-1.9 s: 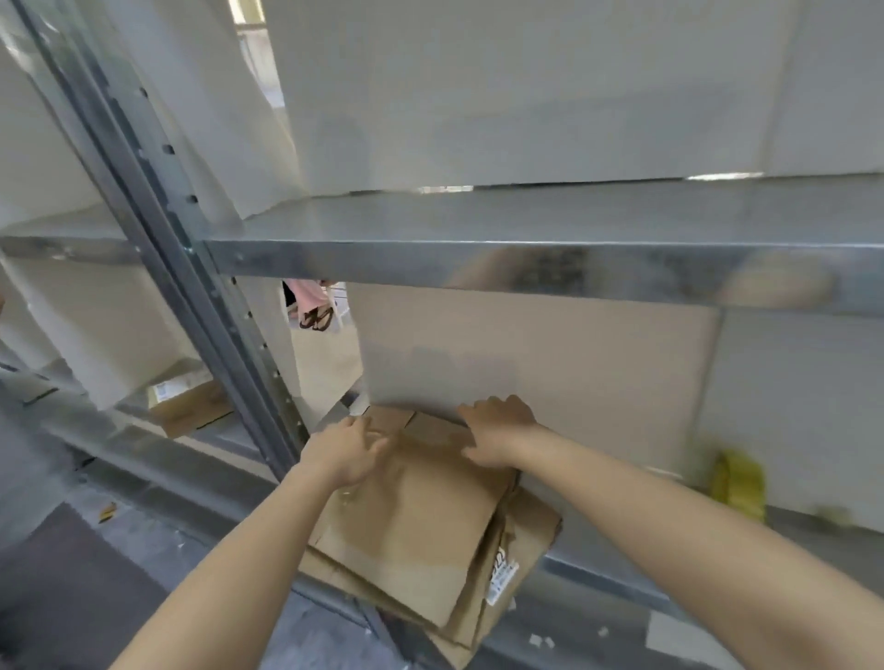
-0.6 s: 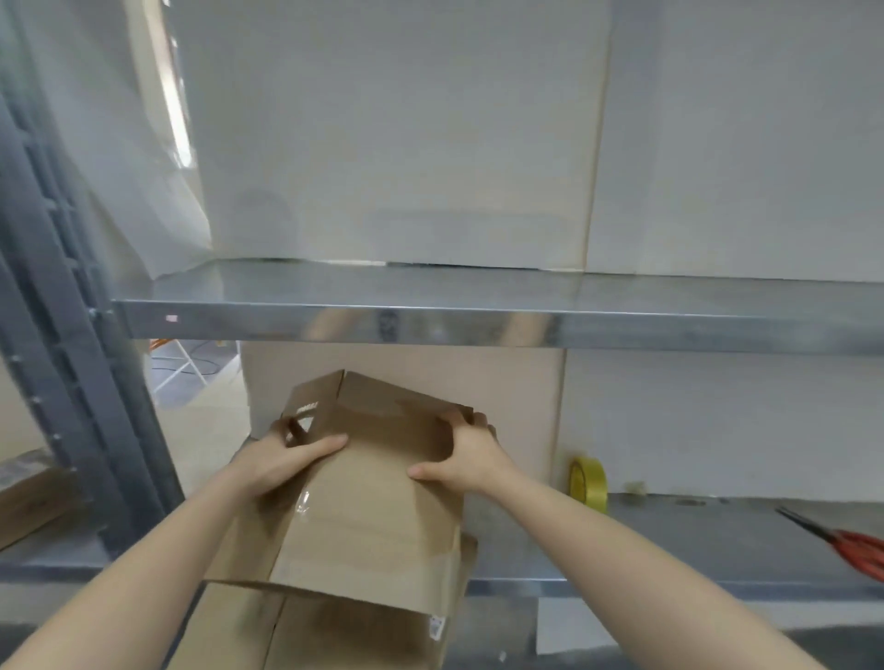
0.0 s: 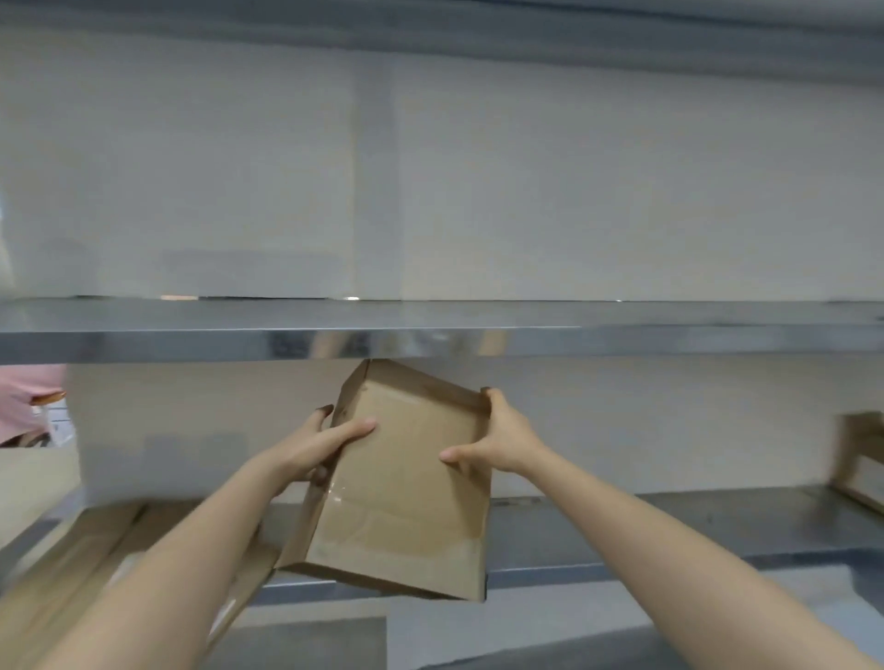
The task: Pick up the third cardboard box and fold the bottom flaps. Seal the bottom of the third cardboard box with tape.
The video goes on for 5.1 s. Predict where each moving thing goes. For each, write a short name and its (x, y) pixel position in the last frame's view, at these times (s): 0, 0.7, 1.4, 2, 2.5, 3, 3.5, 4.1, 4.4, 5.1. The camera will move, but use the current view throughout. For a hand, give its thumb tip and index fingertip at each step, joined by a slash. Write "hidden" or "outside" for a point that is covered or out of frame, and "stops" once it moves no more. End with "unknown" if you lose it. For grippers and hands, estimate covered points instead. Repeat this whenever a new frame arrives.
brown cardboard box: (396, 483) (545, 463) (534, 471) (535, 464) (534, 473) (532, 475) (527, 485) (525, 483) (527, 485) (532, 488)
yellow tape roll: (400, 494) (400, 494) (400, 494) (400, 494) (400, 494) (400, 494) (400, 494) (406, 500) (415, 431) (508, 422)
left hand: (373, 422)/(340, 405) (522, 492)/(471, 397) (484, 429)/(475, 409) (494, 445)/(480, 401) (511, 420)/(496, 424) (499, 426)/(467, 390) (479, 437)/(470, 447) (410, 500)/(389, 494) (402, 437)/(405, 440) (493, 418)/(485, 402)
right hand: (437, 454)/(484, 390) (570, 450)/(610, 381) (581, 428)/(582, 416) (578, 441)/(558, 401) (553, 416)/(554, 430) (545, 438)/(557, 431) (538, 439)/(523, 434) (519, 449)/(516, 432) (517, 452)/(513, 429) (523, 434)/(521, 432)

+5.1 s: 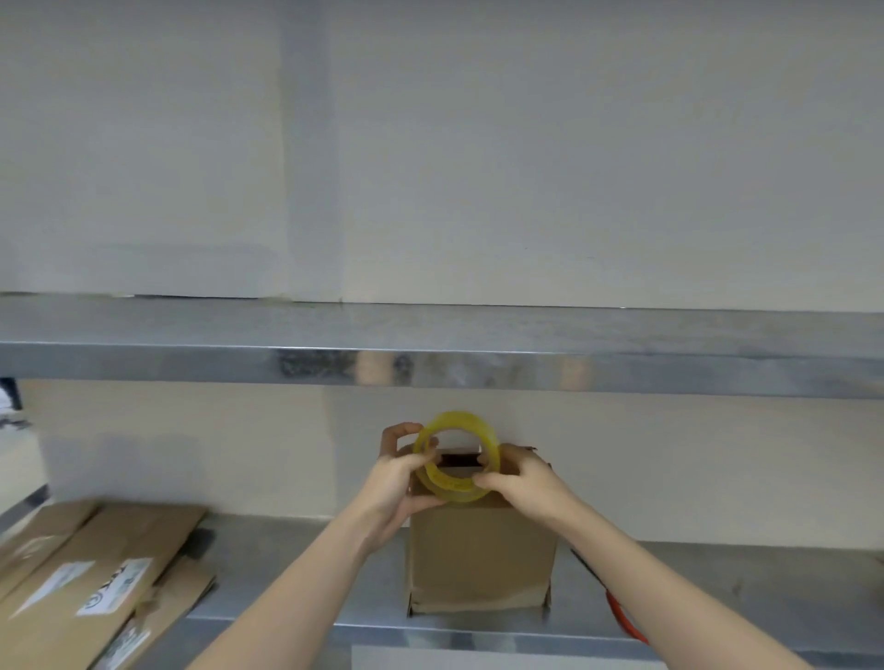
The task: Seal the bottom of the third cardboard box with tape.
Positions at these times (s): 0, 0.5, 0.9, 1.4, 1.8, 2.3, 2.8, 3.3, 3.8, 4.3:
yellow tape roll: (457, 456) (459, 469) (491, 472) (514, 484) (515, 484) (539, 471) (548, 451) (549, 446) (592, 434) (590, 428)
left hand: (434, 453)/(427, 431) (430, 429)/(446, 417) (464, 440)/(458, 432) (468, 436)/(464, 434) (452, 417)/(459, 429) (477, 412)/(484, 423) (479, 433)/(477, 447) (496, 458)/(495, 454) (419, 428)/(428, 425) (428, 443)/(430, 446)
right hand: (472, 474)/(473, 470) (470, 438)/(466, 454) (478, 470)/(494, 475) (487, 474)/(507, 476) (495, 486)/(512, 477) (520, 461)/(509, 461) (533, 450)/(551, 410) (515, 453)/(539, 431) (599, 416)/(597, 428) (594, 417)/(591, 423)

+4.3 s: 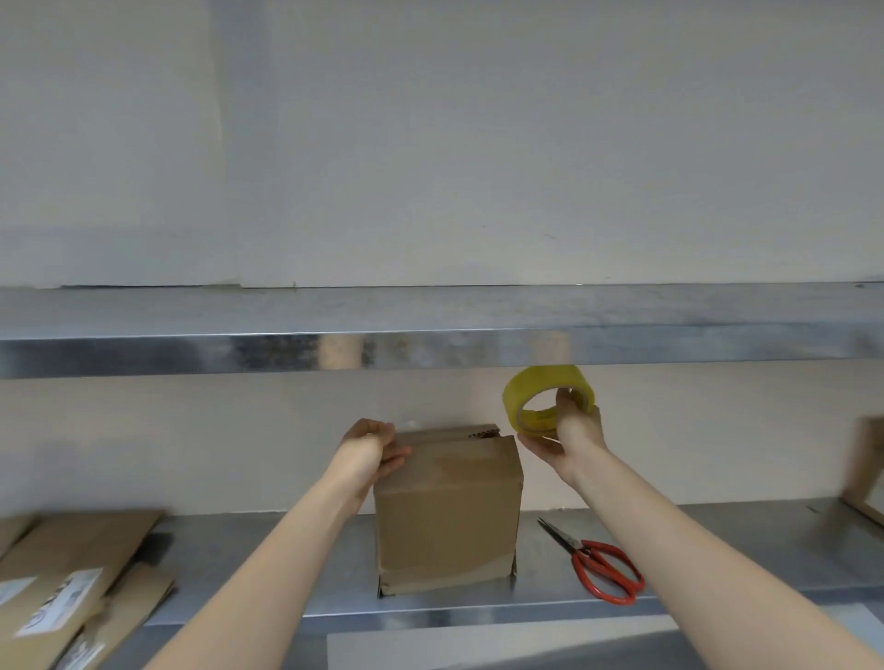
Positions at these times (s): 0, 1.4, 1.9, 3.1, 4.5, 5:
yellow tape roll: (548, 401) (476, 412) (477, 416) (474, 420) (546, 428) (550, 423)
left hand: (392, 428)/(394, 431) (365, 445)/(372, 454) (364, 448)/(366, 455) (365, 469)/(377, 486) (425, 446)/(419, 423) (424, 438)/(420, 423)
right hand: (554, 392)/(552, 398) (494, 399)/(495, 414) (493, 400)/(496, 416) (493, 406)/(496, 420) (574, 419)/(576, 425) (576, 417)/(580, 423)

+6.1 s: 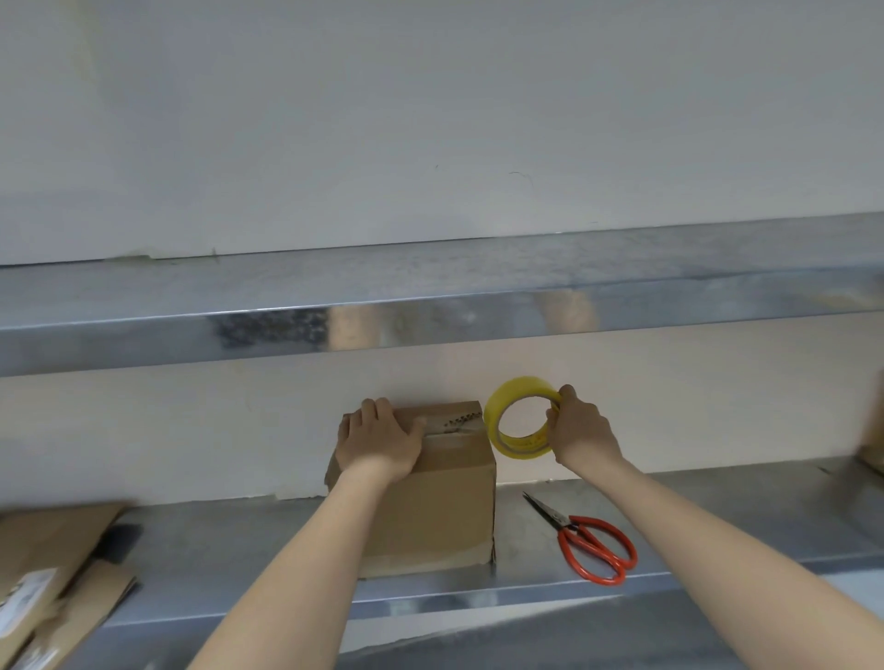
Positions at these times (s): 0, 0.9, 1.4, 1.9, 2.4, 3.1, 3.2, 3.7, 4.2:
brown cardboard box: (421, 490) (405, 490) (396, 490) (392, 493) (403, 514) (427, 503) (427, 503) (412, 460) (423, 489)
yellow tape roll: (525, 417) (553, 465) (548, 467) (528, 476) (536, 481) (547, 505) (547, 507) (549, 524) (534, 465)
left hand: (423, 414)/(387, 407) (397, 421)/(403, 398) (434, 427)/(399, 401) (368, 407)/(368, 391) (415, 424)/(412, 411) (594, 480)/(488, 501) (596, 481)/(493, 500) (585, 495)/(512, 515) (574, 440)/(480, 456)
right hand: (557, 406)/(560, 411) (581, 450)/(585, 455) (576, 467)/(579, 452) (545, 471)/(558, 466) (545, 482)/(563, 473) (561, 520)/(569, 514) (563, 523)/(562, 516) (558, 546)/(541, 522) (544, 461)/(546, 449)

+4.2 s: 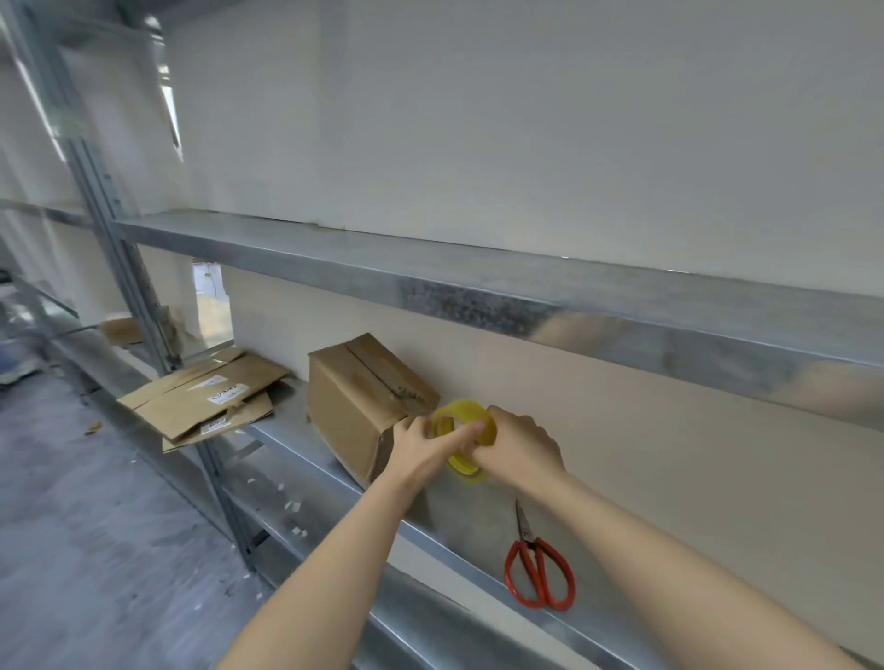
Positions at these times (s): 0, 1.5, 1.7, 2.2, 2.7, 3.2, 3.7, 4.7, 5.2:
brown cardboard box: (366, 405) (356, 425) (356, 425) (356, 425) (356, 425) (356, 425) (356, 425) (356, 425) (294, 422)
yellow tape roll: (463, 439) (452, 470) (460, 477) (460, 477) (463, 481) (465, 480) (451, 484) (336, 417) (291, 359)
red-handled scissors: (533, 558) (533, 561) (533, 560) (559, 528) (502, 443) (466, 442) (469, 440) (510, 527) (510, 527)
left hand: (484, 427)/(446, 422) (469, 458)/(435, 467) (479, 468)/(440, 471) (480, 466)/(435, 464) (492, 467)/(437, 459) (487, 471)/(441, 454) (478, 481)/(437, 455) (358, 415)/(319, 397) (309, 360)/(288, 349)
right hand: (465, 437)/(484, 436) (524, 546)/(540, 554) (530, 561)/(546, 571) (549, 525)/(567, 518) (474, 449)/(514, 423) (448, 462)/(483, 431) (450, 457)/(481, 425) (492, 469)/(491, 467) (377, 391)/(411, 388)

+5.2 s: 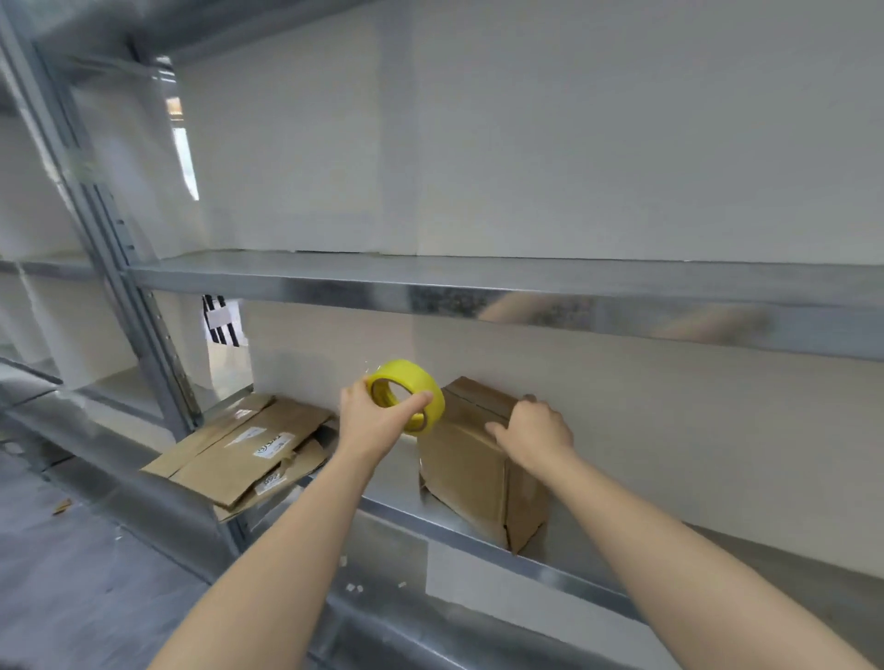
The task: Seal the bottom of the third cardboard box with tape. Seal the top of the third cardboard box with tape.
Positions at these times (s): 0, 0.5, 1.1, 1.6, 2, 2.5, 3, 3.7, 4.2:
brown cardboard box: (482, 464) (446, 451) (440, 456) (458, 462) (464, 478) stops
yellow tape roll: (405, 397) (387, 376) (408, 373) (412, 370) (400, 345) (415, 346) (420, 360) (400, 405) (341, 461)
left hand: (435, 395)/(391, 385) (409, 370)/(378, 364) (415, 361)/(402, 357) (416, 359)/(412, 356) (402, 343)/(397, 329) (393, 326)/(403, 334) (410, 350)/(413, 351) (402, 348)/(396, 358) (400, 368)/(396, 383)
right hand: (493, 420)/(521, 413) (512, 434)/(529, 421) (448, 399)/(518, 408) (514, 408)/(526, 422) (416, 331)/(434, 343) (408, 324)/(427, 340) (406, 338)/(417, 368) (376, 377)/(382, 404) (337, 411)/(349, 438)

